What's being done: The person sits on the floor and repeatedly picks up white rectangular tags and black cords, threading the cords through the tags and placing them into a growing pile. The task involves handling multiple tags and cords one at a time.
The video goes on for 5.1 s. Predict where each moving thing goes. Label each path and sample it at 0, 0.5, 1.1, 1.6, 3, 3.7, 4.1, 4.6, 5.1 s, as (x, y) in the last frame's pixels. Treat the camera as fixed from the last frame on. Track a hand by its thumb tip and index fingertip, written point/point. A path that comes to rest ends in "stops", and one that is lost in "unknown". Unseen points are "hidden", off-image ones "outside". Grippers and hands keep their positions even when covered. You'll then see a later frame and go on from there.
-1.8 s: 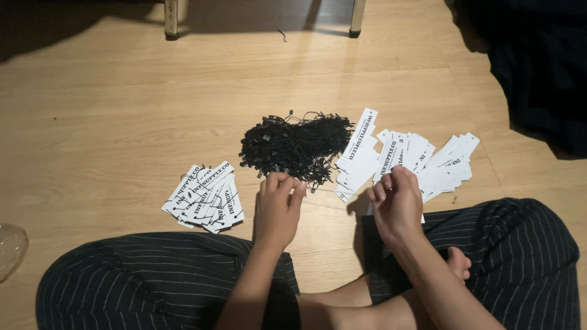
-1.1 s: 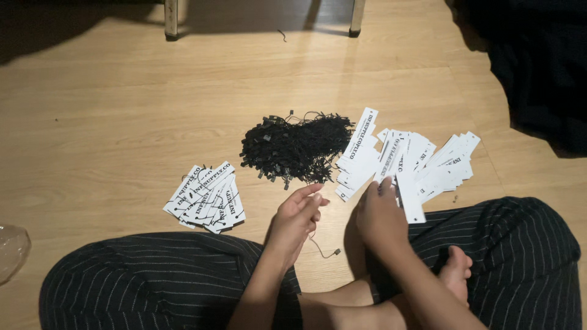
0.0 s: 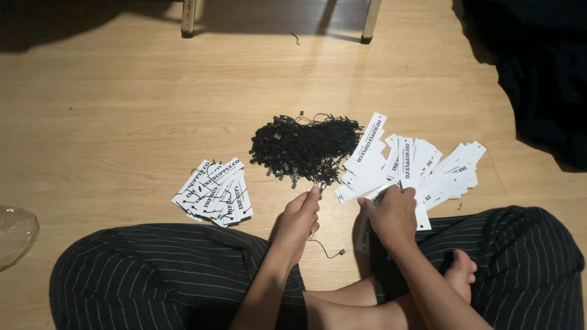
white printed tag: hidden (381, 158) (363, 152) (369, 168) (322, 188) (339, 197) (340, 195) (337, 196) (333, 195)
black cord: (318, 243) (318, 242) (318, 242) (278, 204) (324, 235) (325, 191) (323, 187) (331, 181) (331, 188)
left hand: (317, 188)/(324, 200) (319, 193)/(326, 202) (317, 192)/(324, 202) (341, 189)/(336, 196) (310, 159)/(317, 169) (340, 185)/(332, 189) (332, 178)/(330, 186) (334, 181)/(333, 185) (340, 189)/(331, 195)
right hand: (365, 199)/(386, 198) (349, 196)/(360, 169) (365, 214)/(361, 193) (368, 212)/(366, 192) (334, 220)/(327, 207) (338, 188)/(338, 176) (340, 188)/(340, 171) (349, 177)/(338, 173) (332, 191)/(332, 186)

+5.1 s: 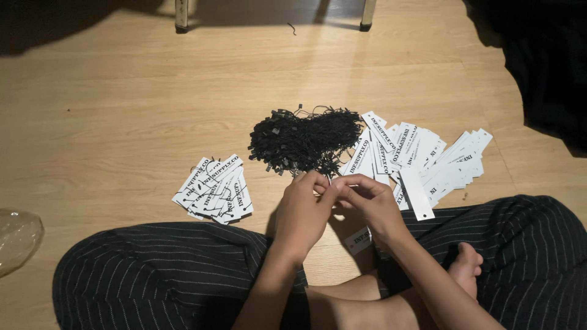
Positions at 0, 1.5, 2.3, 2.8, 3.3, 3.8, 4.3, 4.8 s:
white printed tag: (333, 191) (337, 231) (346, 196) (332, 177) (346, 196) (347, 192) (337, 220) (352, 196)
black cord: (330, 183) (312, 206) (306, 183) (324, 190) (329, 191) (330, 195) (323, 221) (334, 211)
left hand: (339, 185)/(331, 191) (301, 219)/(298, 218) (330, 181)/(330, 200) (312, 179)/(302, 176) (323, 192)/(325, 191) (324, 203)/(327, 203) (322, 224)/(326, 226) (338, 201)/(342, 213)
right hand: (332, 187)/(332, 181) (329, 210)/(323, 201) (340, 192)/(338, 179) (331, 195)/(332, 195) (338, 200)/(334, 193) (337, 205)/(337, 193) (326, 220)/(323, 208) (338, 202)/(335, 203)

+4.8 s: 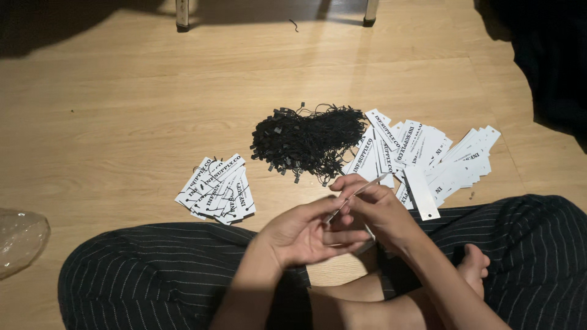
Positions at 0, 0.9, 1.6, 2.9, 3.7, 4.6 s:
white printed tag: (356, 195) (203, 171) (200, 178) (196, 182) stops
black cord: (338, 211) (201, 173) hidden hidden hidden hidden
black cord: hidden hidden hidden hidden (321, 170) (314, 153)
left hand: (341, 201)/(345, 212) (214, 176)/(197, 177) (209, 195)/(183, 203) (308, 187)/(301, 161) (315, 158)/(317, 168) (290, 136)/(314, 139)
right hand: (341, 201)/(338, 203) (348, 181)/(344, 164) (347, 184)/(344, 169) (349, 202)/(344, 180) (330, 193)/(337, 153) (329, 156)/(324, 154)

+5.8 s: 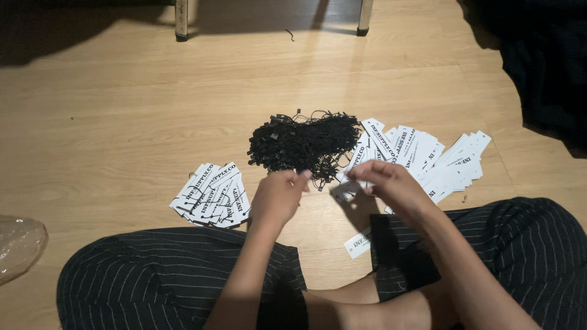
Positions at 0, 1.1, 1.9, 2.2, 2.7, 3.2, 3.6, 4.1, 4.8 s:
white printed tag: hidden hidden (366, 162) (370, 154) (375, 159) (341, 172) (319, 175) (344, 203) (339, 197)
black cord: (353, 183) (396, 180) (372, 196) (370, 194) (386, 183) (354, 179) (336, 179) (351, 178) (340, 176)
left hand: (304, 177)/(310, 190) (376, 178)/(381, 177) (355, 160)/(362, 156) (365, 158)/(367, 152) (357, 159)/(365, 153) (354, 170)/(357, 168) (321, 168)/(329, 167) (349, 172)/(350, 171) (333, 169)/(338, 170)
right hand: (357, 172)/(350, 176) (411, 168)/(415, 163) (407, 170)/(411, 167) (404, 167)/(407, 163) (407, 167)/(399, 163) (341, 179)/(337, 178) (348, 177)/(348, 167) (361, 175)/(355, 179) (344, 173)/(344, 175)

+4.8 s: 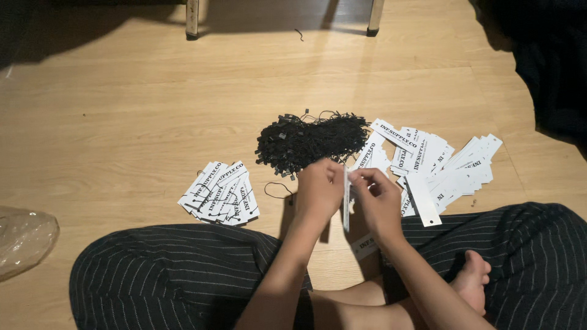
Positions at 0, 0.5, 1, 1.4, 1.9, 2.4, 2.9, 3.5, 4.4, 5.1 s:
white printed tag: (346, 197) (346, 182) (346, 202) (358, 223) (358, 207) (354, 196) (323, 183) (351, 177) (330, 194) (343, 169)
black cord: (348, 176) (337, 169) (330, 182) (330, 186) (352, 175) (352, 187) (335, 172) (336, 180) (335, 181) (330, 175)
left hand: (340, 170)/(346, 170) (324, 123)/(332, 129) (290, 107)/(297, 106) (265, 142)/(275, 144) (368, 168)/(349, 161) (359, 179)/(354, 189) (325, 168)/(326, 167) (338, 155)/(334, 167) (323, 174)/(319, 171) (317, 170)/(322, 161)
right hand: (352, 173)/(352, 176) (361, 170)/(352, 175) (348, 179)/(344, 180) (331, 187)/(333, 193) (364, 166)/(349, 168) (372, 168)/(347, 153) (344, 179)/(347, 182) (354, 189)/(350, 183) (346, 183)/(345, 179) (344, 181)/(342, 172)

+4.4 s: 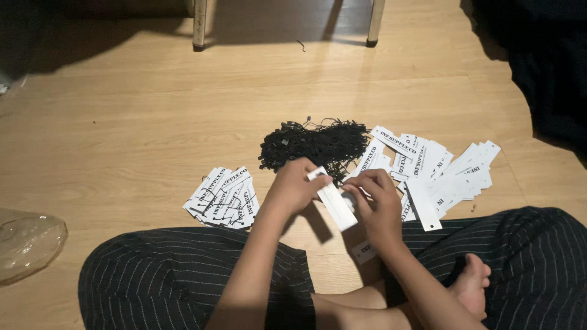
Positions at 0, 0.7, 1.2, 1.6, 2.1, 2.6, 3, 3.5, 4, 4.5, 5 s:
white printed tag: (333, 198) (345, 174) (343, 194) (342, 196) (348, 201) (345, 186) (338, 191) (215, 172) (215, 179) (209, 179) (201, 191)
black cord: (338, 186) (332, 180) (343, 185) (343, 186) (348, 192) (343, 182) (339, 186) (216, 165) (217, 176) (210, 176) (199, 181)
left hand: (326, 179)/(321, 176) (319, 175)/(324, 167) (346, 188)/(336, 176) (344, 186)/(332, 182) (354, 189)/(344, 192) (335, 182)/(340, 181) (336, 179)/(336, 183) (213, 162)/(208, 161) (217, 187)/(211, 187) (215, 186)/(216, 188) (284, 189)/(290, 180)
right hand: (348, 187)/(347, 184) (347, 185)/(344, 177) (346, 188)/(344, 182) (349, 188)/(348, 183) (353, 190)/(353, 186) (345, 185)/(346, 180) (337, 186)/(339, 183) (365, 183)/(360, 178) (362, 186)/(355, 182) (372, 183)/(366, 179) (364, 193)/(377, 173)

